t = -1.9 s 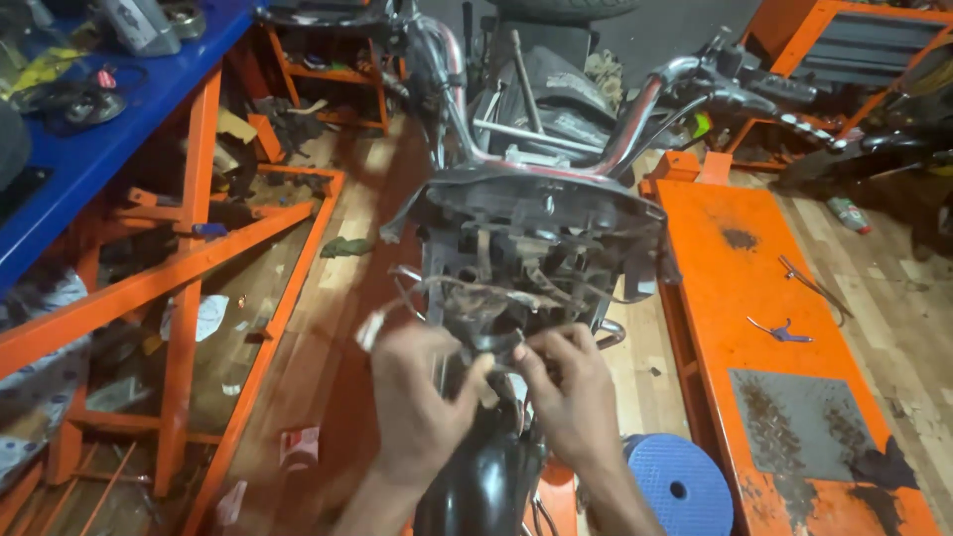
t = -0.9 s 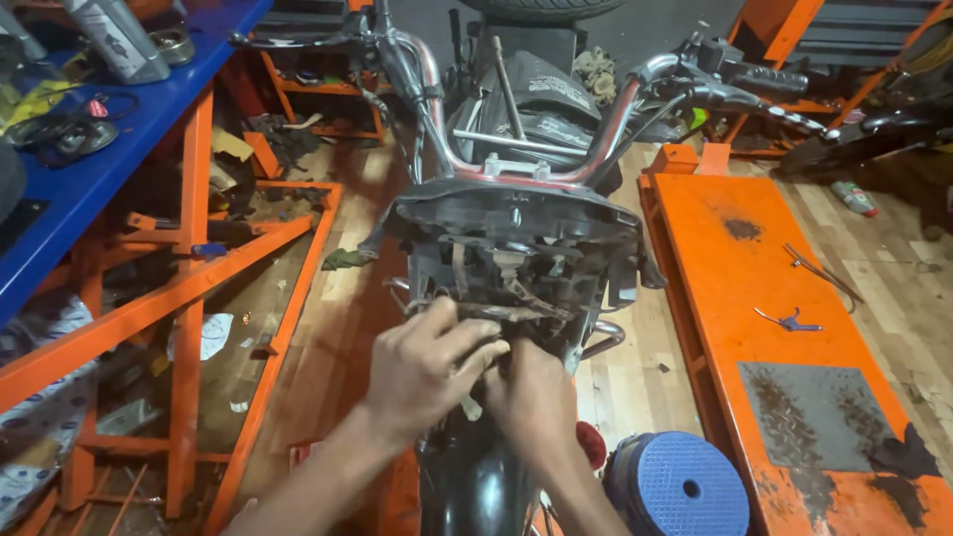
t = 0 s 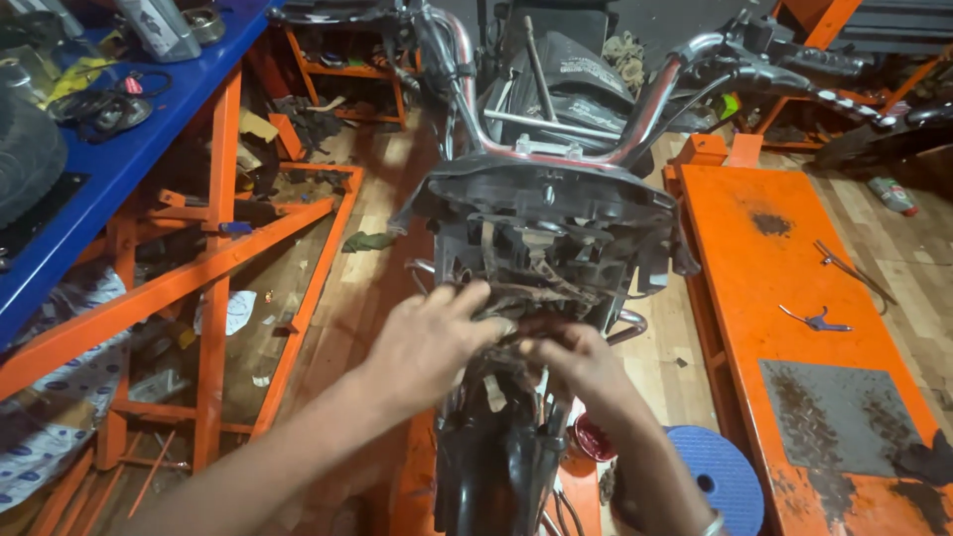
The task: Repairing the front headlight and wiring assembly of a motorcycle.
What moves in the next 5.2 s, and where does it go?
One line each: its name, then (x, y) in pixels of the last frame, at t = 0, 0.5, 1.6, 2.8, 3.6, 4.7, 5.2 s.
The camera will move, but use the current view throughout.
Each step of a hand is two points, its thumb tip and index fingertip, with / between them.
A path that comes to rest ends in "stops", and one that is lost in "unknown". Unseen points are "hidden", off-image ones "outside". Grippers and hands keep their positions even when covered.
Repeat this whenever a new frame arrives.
motorcycle handlebar and headlight housing assembly: (545, 203) (545, 203) (545, 203) (545, 203) (525, 218) (471, 208) (500, 212)
black sleeved wiring harness with red connector: (518, 339) (521, 335) (522, 340) hidden hidden (748, 236) (710, 238)
wire with white plug connector: (494, 395) (493, 394) (435, 328) stops
left hand: (463, 346)/(501, 327) (499, 342)/(507, 317) (515, 357)/(495, 323) (471, 368)/(481, 338) (523, 398)/(488, 352) (467, 343)/(444, 301) (493, 332)/(508, 305)
right hand: (527, 347)/(517, 337) (534, 330)/(526, 337) (529, 370)/(541, 350) (565, 377)/(586, 379) (596, 380)/(589, 378) (750, 204)/(753, 203) (704, 372)/(695, 356)

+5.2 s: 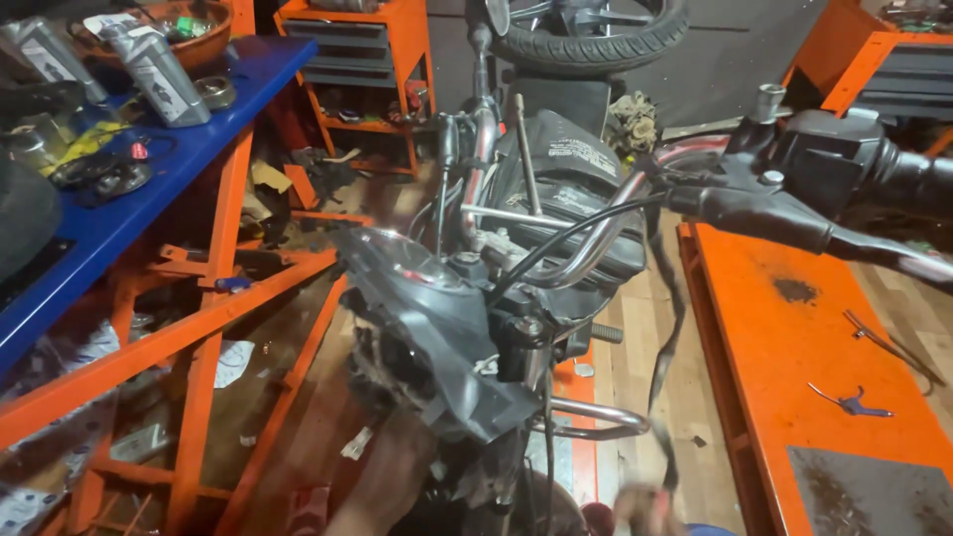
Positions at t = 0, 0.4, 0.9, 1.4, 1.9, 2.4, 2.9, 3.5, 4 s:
motorcycle handlebar and headlight housing assembly: (454, 305) (462, 291) (483, 285) stops
black sleeved wiring harness with red connector: (666, 365) (667, 339) (668, 312) (673, 340) (728, 190) (712, 225) (680, 320) (694, 336) (710, 381)
left hand: (427, 442)/(445, 413) (432, 423)/(446, 385) (567, 309)/(531, 295) (560, 274)/(553, 258) (564, 348)/(569, 283) (554, 312)/(543, 290) (522, 286)/(533, 265) (537, 306)/(546, 267) (553, 357)/(542, 313)
right hand: (646, 533)/(640, 507) (531, 347)/(549, 352) (532, 332)/(536, 326) (658, 354)/(614, 351) (694, 291)/(747, 168) (707, 267)/(655, 269) (576, 338)/(561, 321) (545, 323)/(531, 296) (563, 344)/(591, 287)

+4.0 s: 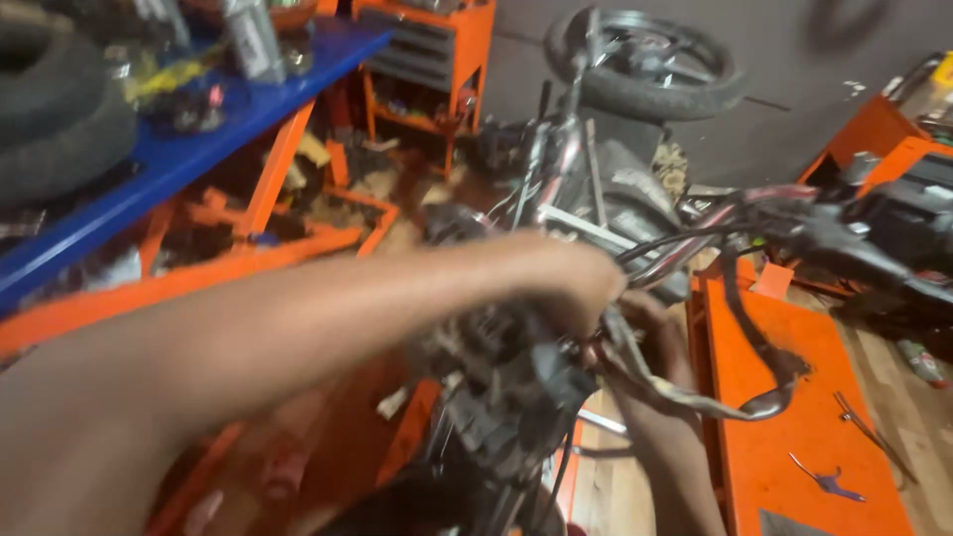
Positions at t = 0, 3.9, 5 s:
black sleeved wiring harness with red connector: (715, 408) (687, 438) (623, 489)
left hand: (582, 362)/(574, 324) (461, 430)/(457, 422) (470, 397)/(498, 414)
right hand: (591, 353)/(621, 310) (668, 332)/(673, 287) (551, 451)/(552, 399)

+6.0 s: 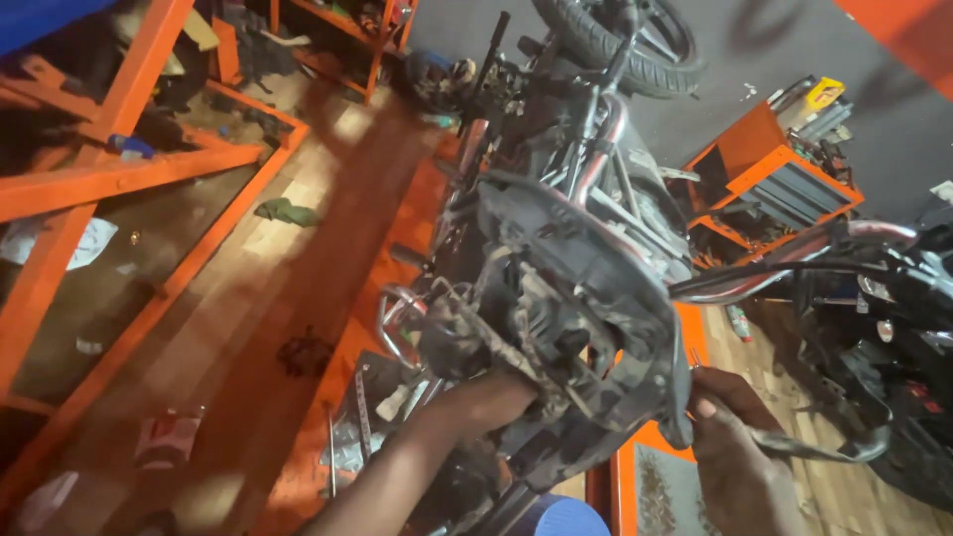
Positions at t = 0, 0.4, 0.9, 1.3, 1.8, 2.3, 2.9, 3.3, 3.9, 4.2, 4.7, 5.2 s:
black sleeved wiring harness with red connector: (812, 451) (766, 394) (751, 395) (752, 399) (800, 394) (777, 323) (780, 388) (775, 364) (733, 413) (723, 390) (781, 359) (783, 276)
left hand: (550, 379)/(559, 389) (508, 412)/(550, 387) (499, 388)/(533, 358) (470, 387)/(496, 356) (542, 370)/(571, 338) (500, 370)/(533, 350) (527, 340)/(539, 345) (538, 337)/(551, 333) (459, 371)/(493, 340) (496, 379)/(522, 356) (771, 346)/(773, 337) (765, 305)/(762, 296)
right hand: (711, 406)/(692, 377) (669, 383)/(650, 375) (612, 414)/(600, 385) (596, 398)/(594, 348) (702, 407)/(703, 344) (693, 342)/(686, 329) (681, 356)/(669, 335) (679, 367)/(670, 344) (617, 360)/(585, 336) (594, 341)/(576, 312) (638, 353)/(620, 326) (652, 299)/(640, 306)

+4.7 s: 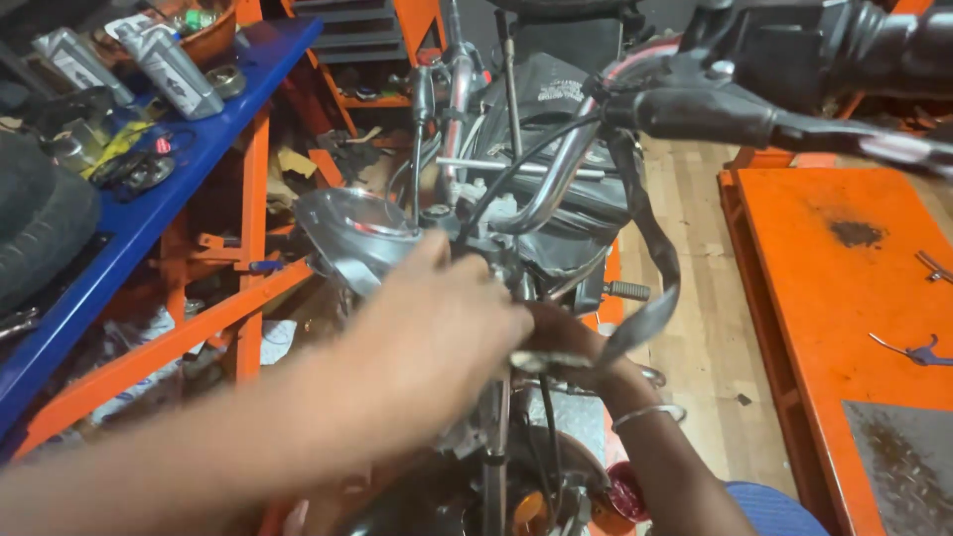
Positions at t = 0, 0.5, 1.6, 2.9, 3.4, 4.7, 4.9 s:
black sleeved wiring harness with red connector: (633, 331) (608, 231) (621, 235) (549, 256) (608, 268) (605, 301) (608, 311)
left hand: (481, 338)/(487, 326) (485, 292)/(496, 280) (470, 279)/(486, 250) (188, 458)/(214, 459) (400, 411)/(417, 394) (414, 405)/(429, 371) (413, 406)/(420, 375)
right hand: (511, 364)/(493, 340) (512, 303)/(508, 313) (499, 289)/(488, 298) (537, 384)/(545, 384) (503, 413)/(496, 399) (507, 452)/(471, 411) (503, 448)/(472, 393)

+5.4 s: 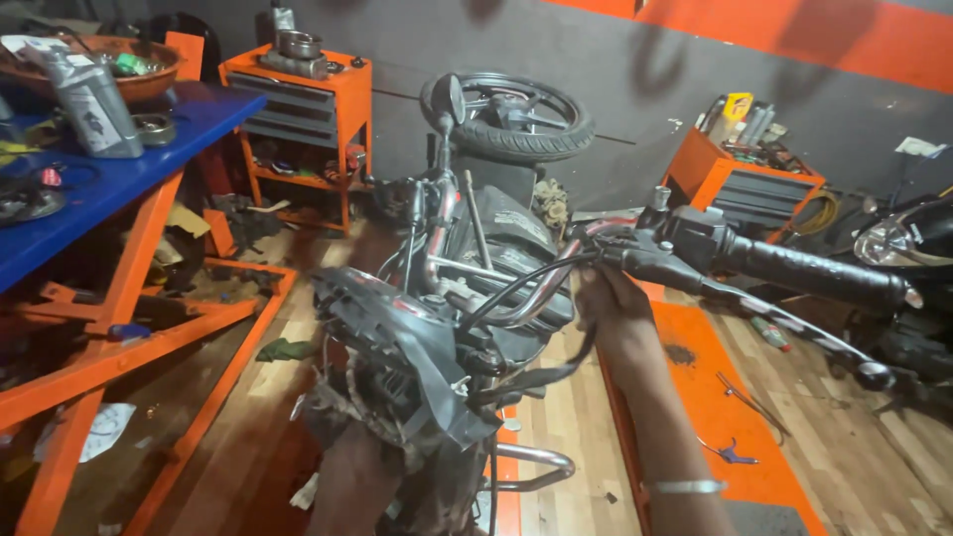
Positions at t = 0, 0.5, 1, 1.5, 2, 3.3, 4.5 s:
motorcycle handlebar and headlight housing assembly: (410, 335) (410, 335) (410, 335) (410, 335) (404, 328) (409, 331) (381, 284)
black sleeved wiring harness with red connector: (573, 362) (546, 350) (555, 332) (525, 292) (520, 306) (517, 316) (468, 276)
wire with white plug connector: (305, 493) (305, 493) (305, 493) (305, 493) hidden hidden (363, 441)
left hand: (394, 436)/(388, 423) (405, 439)/(411, 405) (393, 449)/(390, 433) (375, 459)/(375, 440) (359, 427)/(362, 431) (301, 489)/(295, 485) (318, 408)/(347, 395)
right hand: (592, 279)/(577, 280) (571, 265)/(549, 279) (487, 383)/(488, 371) (441, 324)/(462, 337) (481, 317)/(489, 337) (483, 337)/(504, 369) (328, 442)/(335, 424)

